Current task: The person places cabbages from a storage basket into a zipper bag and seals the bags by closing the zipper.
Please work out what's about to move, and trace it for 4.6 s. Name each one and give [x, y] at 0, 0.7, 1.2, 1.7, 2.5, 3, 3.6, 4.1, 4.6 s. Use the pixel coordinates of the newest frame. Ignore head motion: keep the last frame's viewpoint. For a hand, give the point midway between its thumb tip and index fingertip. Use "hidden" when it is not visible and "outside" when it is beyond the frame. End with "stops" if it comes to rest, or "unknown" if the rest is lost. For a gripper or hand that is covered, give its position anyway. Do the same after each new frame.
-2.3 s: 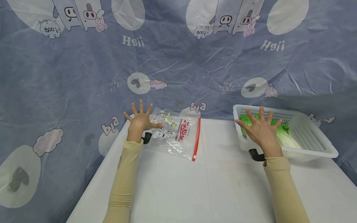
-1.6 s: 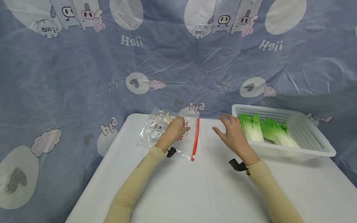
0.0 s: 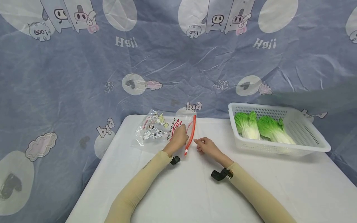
clear zipper bag with red seal: [166, 132] [160, 128] [156, 128] stops
green and white cabbage: [248, 126] [248, 126] [248, 126] [248, 126] [248, 126] [247, 125] [249, 119] [252, 108] [230, 106]
left hand: [190, 134] [180, 116] [169, 112] [180, 120] stops
right hand: [201, 142] [195, 133] [194, 137] [195, 135] [252, 124] [254, 130] [254, 123] [256, 109] [234, 107]

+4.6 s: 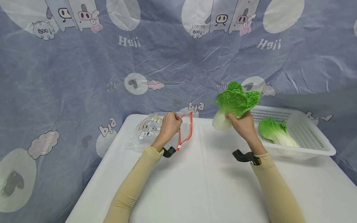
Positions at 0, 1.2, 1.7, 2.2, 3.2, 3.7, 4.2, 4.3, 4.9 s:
clear zipper bag with red seal: [157, 130] [160, 133] [158, 136] [156, 138] [167, 136] [171, 137] [174, 137] [176, 137] [193, 127]
green and white cabbage: [233, 107] [191, 134] [190, 134] [189, 136] [190, 144] [188, 141] [188, 141] [189, 140] [197, 127]
left hand: [183, 121] [189, 122] [187, 122] [183, 123] [194, 131] [192, 126] [192, 130] [191, 134] [181, 130]
right hand: [237, 108] [194, 138] [193, 135] [192, 138] [193, 141] [200, 141] [207, 129] [211, 127] [225, 118]

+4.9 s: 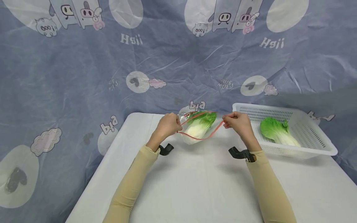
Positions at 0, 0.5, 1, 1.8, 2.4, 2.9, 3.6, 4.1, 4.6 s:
clear zipper bag with red seal: [195, 126] [199, 119] [198, 118] [195, 127] [191, 128] [184, 131] [188, 130] stops
green and white cabbage: [199, 126] [197, 119] [194, 127] [194, 133] [189, 132] [181, 135] stops
left hand: [183, 129] [186, 111] [186, 109] [188, 114] [188, 114] [192, 118] [199, 118] [201, 121] [201, 122]
right hand: [227, 117] [228, 107] [222, 102] [219, 111] [208, 119] [199, 120] [218, 121] [268, 124] [288, 138]

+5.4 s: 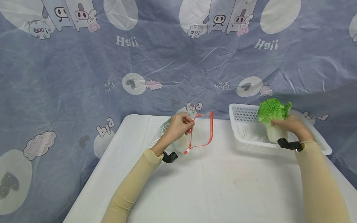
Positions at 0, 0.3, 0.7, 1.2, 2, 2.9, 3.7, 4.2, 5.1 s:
clear zipper bag with red seal: [184, 133] [185, 133] [184, 134] [179, 136] [178, 136] [176, 135] [180, 132] [185, 137] [186, 136]
green and white cabbage: [177, 136] [178, 136] [178, 136] [174, 136] [173, 135] [167, 132] [177, 125] hidden hidden
green and white cabbage: [275, 120] [276, 102] [234, 110] [202, 129] [198, 130] [195, 137] [195, 142] [194, 138] [195, 135]
left hand: [198, 123] [197, 122] [198, 121] [196, 121] [195, 118] [195, 119] [201, 132] [196, 122] [194, 122]
right hand: [281, 124] [281, 103] [237, 114] [205, 132] [200, 131] [197, 137] [197, 137] [201, 140] [213, 128]

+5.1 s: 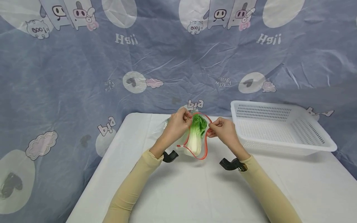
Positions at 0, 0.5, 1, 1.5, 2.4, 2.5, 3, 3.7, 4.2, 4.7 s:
clear zipper bag with red seal: [187, 134] [195, 129] [198, 125] [203, 124] [192, 125] [193, 125] [190, 127] [189, 129] [178, 125] hidden
green and white cabbage: hidden [186, 124] [193, 135] [202, 139] [187, 142] [186, 141] [186, 145] [186, 143] [172, 141] hidden
green and white cabbage: [196, 133] [203, 129] [202, 122] [203, 118] [192, 122] [191, 122] [191, 124] [192, 125] [177, 121] hidden
left hand: [195, 120] [192, 139] [179, 121] [185, 114] [174, 101] [175, 100] [190, 107] [187, 106] [160, 93] unknown
right hand: [214, 126] [225, 117] [232, 112] [236, 109] [233, 110] [232, 110] [207, 109] [197, 112] [217, 115] unknown

